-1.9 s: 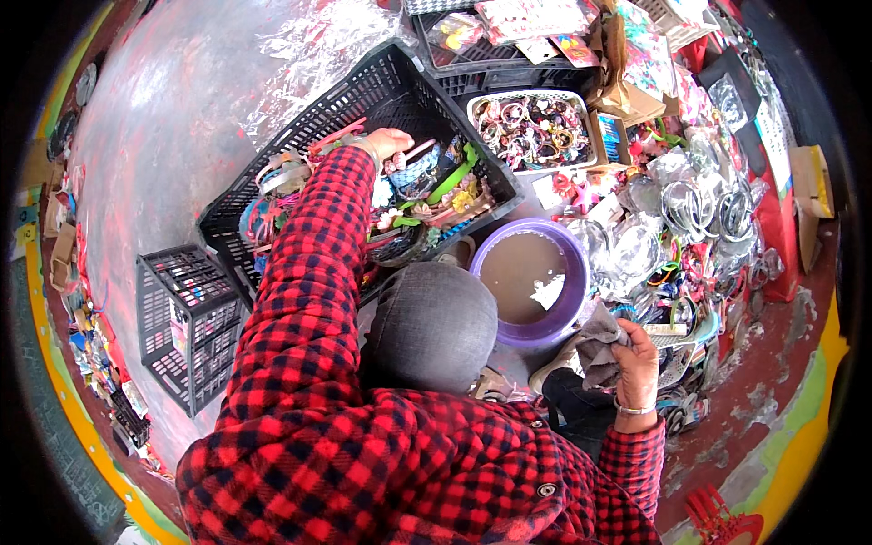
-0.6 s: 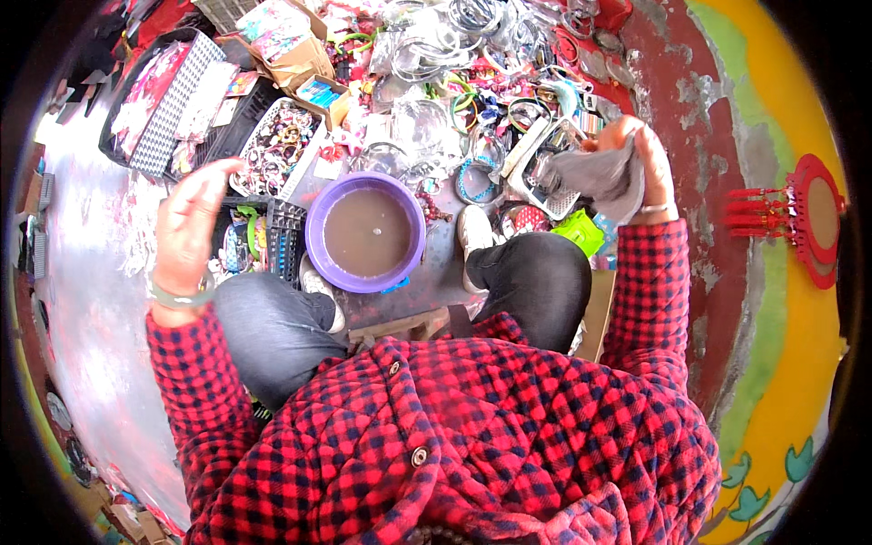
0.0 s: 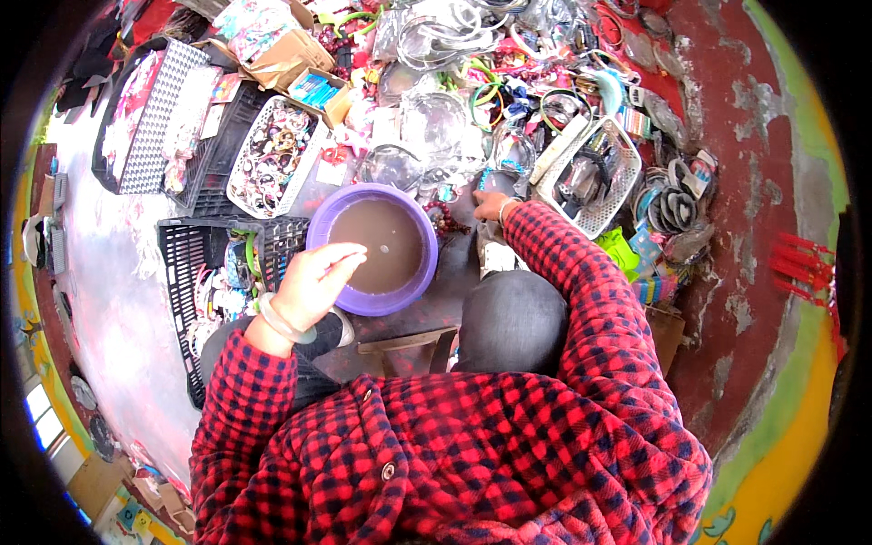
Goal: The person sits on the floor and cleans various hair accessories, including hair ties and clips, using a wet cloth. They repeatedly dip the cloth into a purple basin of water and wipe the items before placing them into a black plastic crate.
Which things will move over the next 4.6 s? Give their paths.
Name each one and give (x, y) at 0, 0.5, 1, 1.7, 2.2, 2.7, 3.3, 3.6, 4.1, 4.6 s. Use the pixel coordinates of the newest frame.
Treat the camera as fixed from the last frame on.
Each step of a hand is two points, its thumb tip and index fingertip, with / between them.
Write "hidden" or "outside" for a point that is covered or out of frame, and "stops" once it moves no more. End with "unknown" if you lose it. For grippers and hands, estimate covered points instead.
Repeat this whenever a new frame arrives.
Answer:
grey cleaning cloth: (490, 229) (526, 213) (567, 242) (426, 239) (517, 172) (562, 132) (505, 163) (385, 255) (385, 223) (373, 233)
black headband with white-striped bow: hidden (513, 175) (504, 169) (322, 178) (252, 156) (261, 175) (269, 243) (322, 235) (352, 197) (346, 177)
blue beaded headband: (493, 181) (509, 183) (487, 189) (267, 238) (298, 354) (363, 490) stops
left hand: (354, 260)/(361, 250) (362, 272)/(367, 259) (399, 241)/(412, 213) (315, 180)/(335, 171) (205, 187)/(225, 182) (207, 188)/(209, 212) (205, 225)/(218, 253) (267, 199)/(269, 225) (284, 192)/(305, 185) (356, 248)/(356, 234)
right hand: (475, 217)/(474, 194) (519, 191)/(511, 176) (564, 207)/(537, 175) (410, 168)/(391, 149) (538, 117)/(534, 104) (604, 96)/(592, 91) (563, 109)/(536, 92) (418, 199)/(376, 172) (398, 180)/(383, 166) (373, 198)/(359, 173)

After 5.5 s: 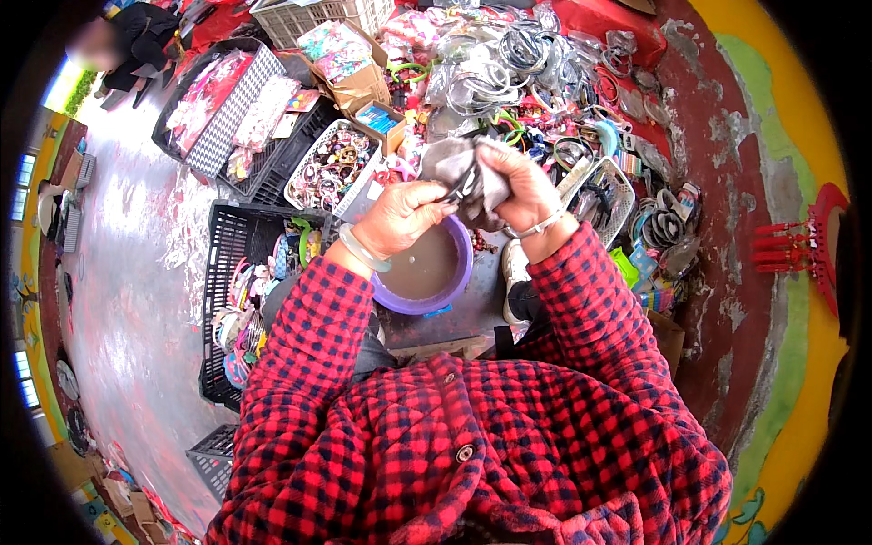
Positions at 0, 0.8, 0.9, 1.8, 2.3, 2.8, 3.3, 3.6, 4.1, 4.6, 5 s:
grey cleaning cloth: (470, 177) (460, 189) (463, 195) (479, 164) (432, 159) (443, 164) (446, 153) (519, 130) (463, 155) (475, 148) (412, 159)
black headband with white-striped bow: (462, 184) (457, 162) (457, 165) (428, 149) (419, 154) (434, 178) (445, 179) (429, 147) (445, 170) (413, 173) (406, 170)
left hand: (449, 208)/(450, 210) (441, 208)/(443, 208) (442, 211)/(442, 211) (415, 169)/(430, 169) (434, 190)/(446, 186) (439, 201)/(449, 206) (443, 205)/(450, 214) (428, 188)/(440, 185) (441, 207)/(450, 209) (404, 161)/(427, 159) (389, 158)/(419, 155)
right hand: (482, 149)/(469, 140) (467, 164)/(456, 154) (467, 164)/(457, 155) (502, 132)/(491, 130) (438, 176)/(422, 156) (452, 167)/(436, 142) (462, 156)/(445, 137) (544, 105)/(546, 91) (463, 142)/(459, 125) (482, 133)/(479, 112) (426, 175)/(411, 165)

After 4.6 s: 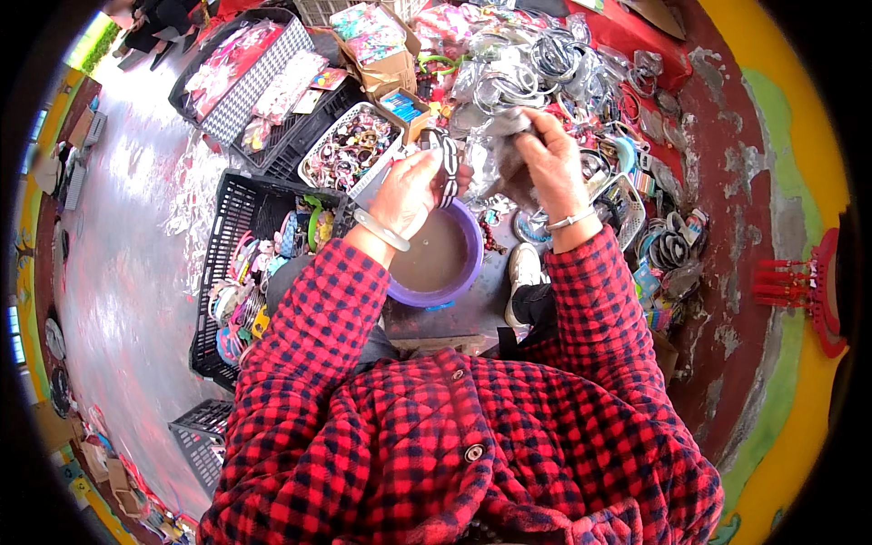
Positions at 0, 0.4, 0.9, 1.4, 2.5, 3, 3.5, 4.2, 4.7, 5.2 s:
grey cleaning cloth: (508, 147) (446, 149) (484, 156) (471, 152) (486, 160) (435, 167) (427, 160) (443, 166) (456, 174) (451, 182)
black headband with white-striped bow: (444, 163) (436, 160) (434, 160) (411, 142) (411, 144) (408, 146) (402, 145) (391, 136) (402, 133) (412, 137)
left hand: (437, 150)/(459, 151) (421, 145)/(451, 146) (418, 141)/(444, 138) (415, 139)/(435, 131) (387, 127)/(410, 121) (394, 132)/(412, 127) (409, 141)/(420, 134) (361, 121)/(391, 111) (396, 128)/(409, 123) (411, 135)/(427, 130)
right hand: (518, 133)/(516, 112) (458, 168)/(445, 155) (503, 142)/(491, 124) (467, 143)/(469, 129) (489, 138)/(490, 128) (447, 177)/(440, 169) (440, 172)/(427, 162) (456, 174)/(449, 161) (470, 141)/(455, 131) (442, 164)/(452, 158)

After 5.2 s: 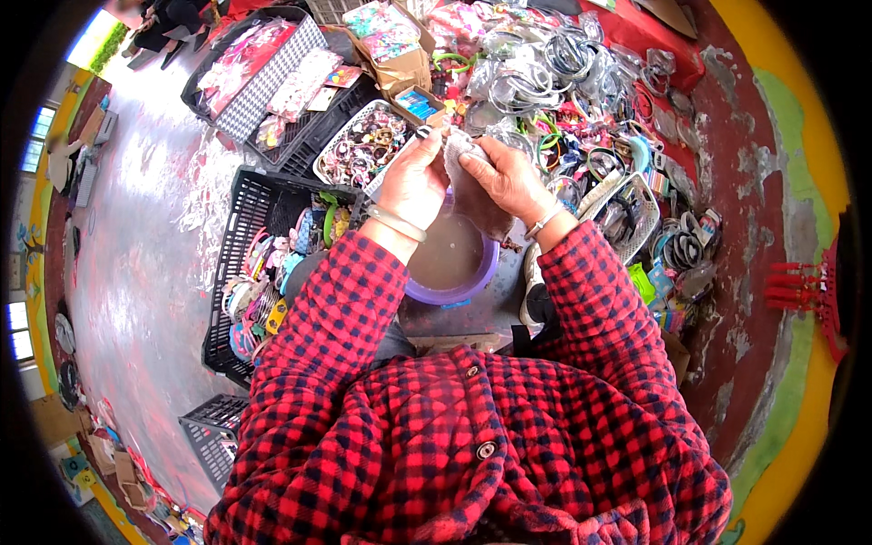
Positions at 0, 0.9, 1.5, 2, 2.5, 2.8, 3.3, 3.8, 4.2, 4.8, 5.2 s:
grey cleaning cloth: (470, 180) (458, 193) (483, 167) (459, 153) (464, 159) (473, 171) (470, 158) (470, 168) (469, 172) (452, 191) (449, 194)
black headband with white-striped bow: (431, 135) (444, 148) (430, 150) (419, 144) (424, 147) (431, 146) (435, 151) (433, 150) (439, 148) (427, 151) (366, 144)
left hand: (430, 132)/(446, 127) (412, 135)/(437, 129) (402, 124)/(421, 127) (425, 138)/(438, 139) (427, 147)/(444, 145) (434, 146)/(449, 145) (422, 142)/(438, 144) (397, 126)/(410, 132) (434, 141)/(441, 142) (388, 120)/(397, 133) (316, 117)/(323, 135)
right hand: (462, 162)/(471, 155) (456, 210)/(473, 193) (515, 144)/(493, 148) (462, 158)/(463, 139) (467, 163)/(465, 150) (472, 159)/(468, 150) (468, 164)/(468, 154) (481, 167)/(470, 153) (467, 169)/(465, 159) (465, 208)/(457, 177) (476, 199)/(458, 176)

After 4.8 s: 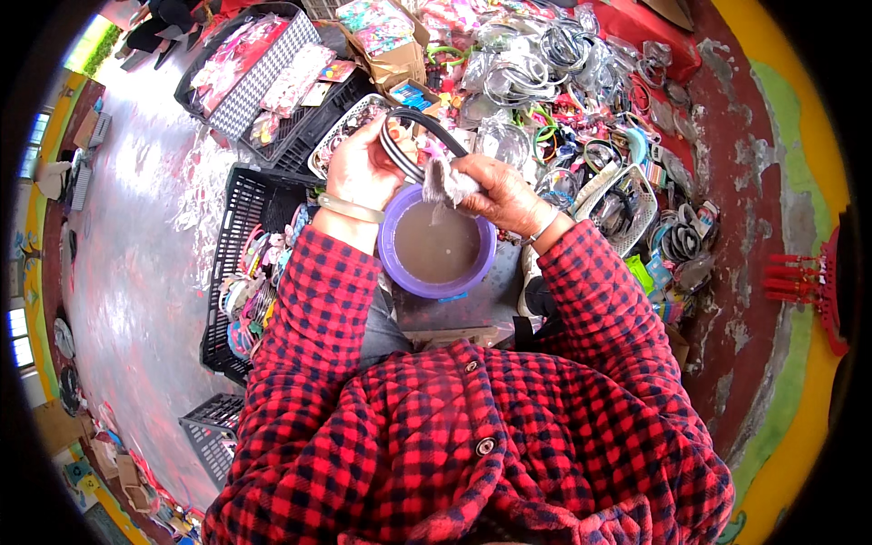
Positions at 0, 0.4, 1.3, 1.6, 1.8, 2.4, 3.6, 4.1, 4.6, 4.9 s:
grey cleaning cloth: (447, 183) (444, 186) (453, 228) (450, 228) (451, 253) (448, 231) (443, 235) (450, 230) (447, 236) (444, 237)
black headband with white-striped bow: (421, 143) (359, 137) (371, 163) (371, 160) (375, 166) (380, 164) (388, 162) stops
left hand: (381, 112)/(390, 125) (309, 111)/(315, 129) (331, 140)/(350, 147) (335, 139)/(348, 150) (334, 141)/(352, 144) (352, 123)/(360, 132) (365, 122)/(371, 132) (364, 125)/(372, 132) stops
right hand: (461, 200)/(451, 169) (471, 191)/(452, 168) (449, 272)/(437, 249) (449, 264)/(445, 242) (445, 253)/(451, 246) (451, 219)/(449, 213) (441, 213)/(436, 204) (442, 220)/(438, 213) (425, 212)/(428, 215) (423, 212)/(427, 219)

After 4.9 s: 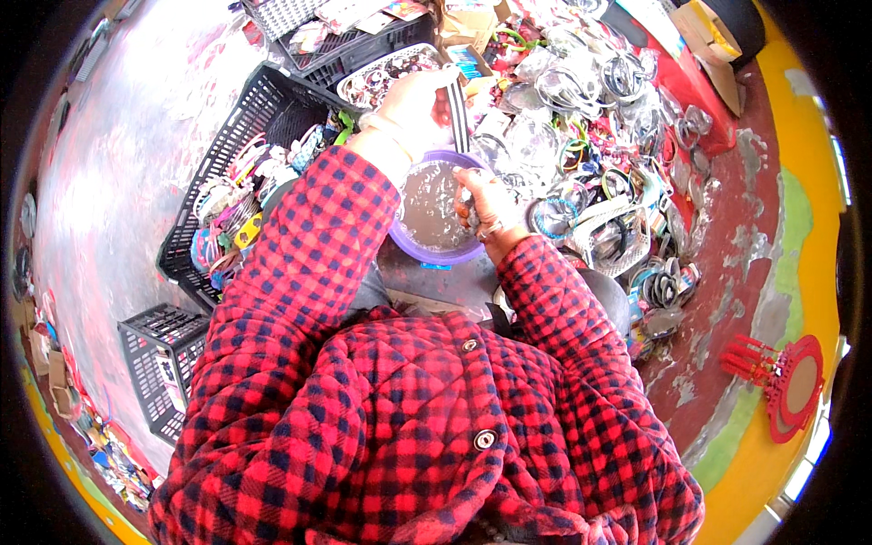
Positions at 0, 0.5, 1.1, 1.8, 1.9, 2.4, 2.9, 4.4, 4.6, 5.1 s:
grey cleaning cloth: (470, 204) (462, 185) (481, 188) (478, 207) (476, 209) (471, 187) (551, 112) (550, 132) (572, 124) (601, 129)
black headband with white-striped bow: (455, 114) (451, 112) (453, 113) (461, 99) (467, 105) (481, 86) (499, 102) (522, 111) (531, 122) (541, 116)
left hand: (450, 69)/(457, 79) (446, 67)/(453, 76) (447, 72)/(454, 81) (468, 78)/(482, 87) (471, 82)/(487, 89) (476, 92)/(492, 99) (480, 82)/(510, 105) (521, 147)/(532, 141) (518, 152)/(531, 147) (520, 140)/(534, 136)
right hand: (460, 172)/(459, 180) (469, 188)/(460, 165) (479, 183)/(470, 163) (470, 181)/(470, 187) (469, 184)/(470, 190) (478, 195)/(464, 174) (541, 125)/(554, 97) (553, 134)/(556, 117) (560, 132)/(564, 115) (604, 122)/(611, 111)

